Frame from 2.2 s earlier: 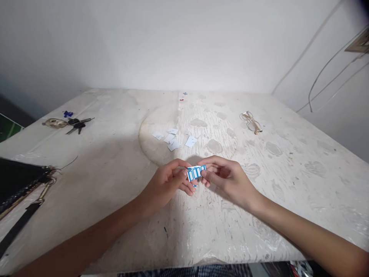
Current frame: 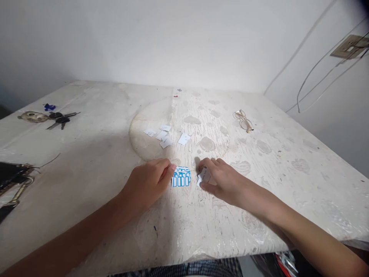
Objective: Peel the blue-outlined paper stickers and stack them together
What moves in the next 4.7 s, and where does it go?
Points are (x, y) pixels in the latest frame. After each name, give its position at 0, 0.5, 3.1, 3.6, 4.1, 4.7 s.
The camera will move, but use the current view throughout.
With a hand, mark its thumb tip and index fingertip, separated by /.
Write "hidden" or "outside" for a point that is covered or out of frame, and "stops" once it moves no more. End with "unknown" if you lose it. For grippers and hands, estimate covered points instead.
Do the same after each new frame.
large bunch of blue-outlined stickers: (204, 177) (200, 179) (183, 182) (184, 180) (186, 179) (183, 181)
right hand: (205, 182)/(199, 173) (205, 183)/(191, 172) (195, 184)/(176, 171) (198, 179)/(179, 164) (197, 176)/(183, 165) (195, 179)/(180, 173)

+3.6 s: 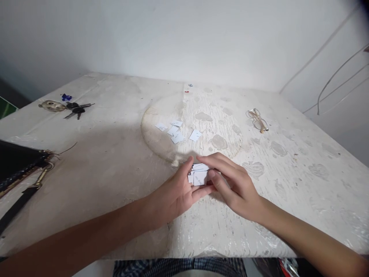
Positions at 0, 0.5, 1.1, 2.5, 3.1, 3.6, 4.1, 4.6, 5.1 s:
large bunch of blue-outlined stickers: (198, 175) (200, 174) (197, 176) (194, 177) (199, 167) (199, 168) (199, 173) stops
left hand: (203, 172)/(206, 160) (201, 174)/(210, 166) (195, 160)/(204, 163) (190, 175)/(193, 155) (199, 169)/(199, 153) (197, 165)/(198, 160) (200, 168)/(201, 163) (201, 176)/(204, 164) (202, 178)/(204, 170)
right hand: (214, 175)/(197, 159) (212, 172)/(199, 160) (210, 175)/(196, 168) (204, 188)/(195, 177) (203, 173)/(207, 155) (207, 170)/(200, 152) (203, 174)/(200, 160) (207, 166)/(207, 162) (207, 165)/(208, 166)

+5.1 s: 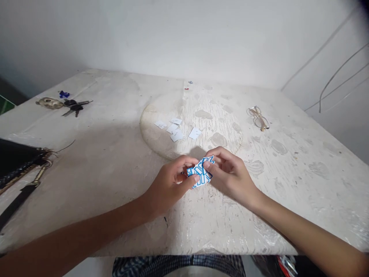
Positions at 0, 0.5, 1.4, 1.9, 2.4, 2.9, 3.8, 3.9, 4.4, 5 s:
large bunch of blue-outlined stickers: (201, 172) (201, 164) (198, 167) (199, 169) (200, 163) (197, 168) (196, 170) (196, 169) (195, 168) (201, 169)
left hand: (201, 176)/(203, 168) (196, 166)/(197, 158) (197, 168)/(197, 160) (198, 170)/(199, 163) (194, 166)/(194, 156) (197, 168)/(198, 158) (195, 168)/(196, 158) (196, 167)/(197, 158) (195, 167)/(195, 156) (202, 174)/(204, 161)
right hand: (207, 163)/(207, 164) (212, 155)/(214, 157) (209, 165)/(201, 160) (209, 165)/(202, 161) (216, 156)/(216, 151) (206, 168)/(202, 168) (202, 169)/(206, 168) (201, 170)/(204, 167) (202, 168)/(205, 171) (206, 164)/(203, 153)

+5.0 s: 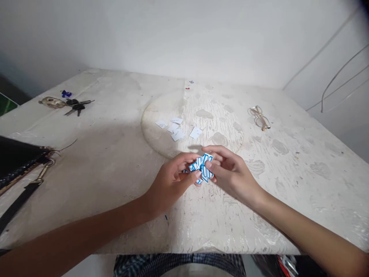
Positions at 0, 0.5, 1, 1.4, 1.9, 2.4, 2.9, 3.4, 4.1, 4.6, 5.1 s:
large bunch of blue-outlined stickers: (202, 168) (203, 167) (204, 168) (207, 189) (212, 195) (207, 192) (206, 191) (207, 192) (203, 188) stops
left hand: (203, 173)/(204, 161) (197, 168)/(200, 157) (199, 169)/(203, 159) (200, 185)/(209, 183) (202, 199)/(203, 201) (200, 198)/(195, 198) (199, 195)/(195, 199) (199, 191)/(199, 199) (198, 193)/(190, 199) (196, 191)/(190, 194) (194, 189)/(190, 194)
right hand: (207, 163)/(204, 153) (210, 161)/(210, 157) (208, 164)/(202, 158) (214, 185)/(211, 186) (220, 196)/(215, 202) (214, 196)/(205, 201) (214, 199)/(203, 195) (215, 189)/(208, 194) (216, 188)/(203, 190) (212, 186)/(204, 189) (214, 185)/(203, 191)

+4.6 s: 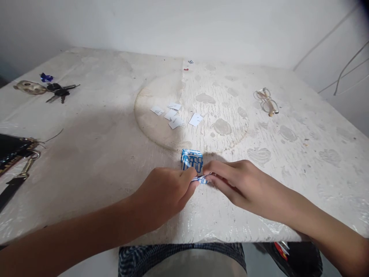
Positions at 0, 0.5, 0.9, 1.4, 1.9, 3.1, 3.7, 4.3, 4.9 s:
left hand: (195, 183)/(189, 186) (193, 181)/(189, 186) (191, 182)/(192, 184) (189, 186)/(193, 185) (198, 184)/(194, 186) (182, 188)/(177, 194) (189, 185)/(189, 182) (192, 187)/(193, 189) (192, 185)/(193, 188)
right hand: (214, 178)/(204, 181) (216, 176)/(203, 183) (218, 176)/(215, 181) (217, 176)/(213, 182) (208, 182)/(203, 185) (210, 185)/(199, 189) (209, 183)/(203, 189) (207, 185)/(201, 194) (206, 185)/(198, 191)

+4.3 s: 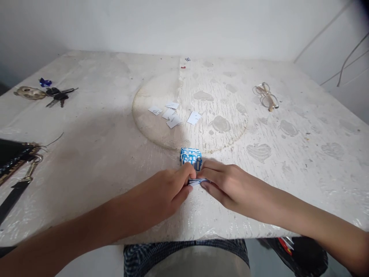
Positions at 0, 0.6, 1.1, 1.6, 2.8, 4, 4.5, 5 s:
large bunch of blue-outlined stickers: (197, 181) (197, 182) (195, 181) (192, 161) (189, 166) stops
bunch of white-backed sticker slips: (168, 114) (168, 114) (168, 114) (168, 114) (175, 110) (168, 117) (179, 123) (175, 123)
single white-backed sticker slip: (194, 118) (194, 118) (194, 118) (194, 118) (190, 123) (187, 128) (192, 139) (199, 131)
left hand: (191, 185)/(192, 188) (191, 184)/(192, 186) (188, 183)/(190, 190) (185, 163)/(180, 170) (181, 125)/(177, 97) (165, 121)/(170, 105) (184, 124)/(180, 113) (180, 121)/(175, 116)
right hand: (205, 183)/(200, 192) (205, 183)/(197, 190) (205, 183)/(192, 188) (201, 161)/(195, 161) (195, 124)/(190, 121) (198, 136)/(189, 125) (201, 143)/(191, 128) (206, 134)/(198, 119)

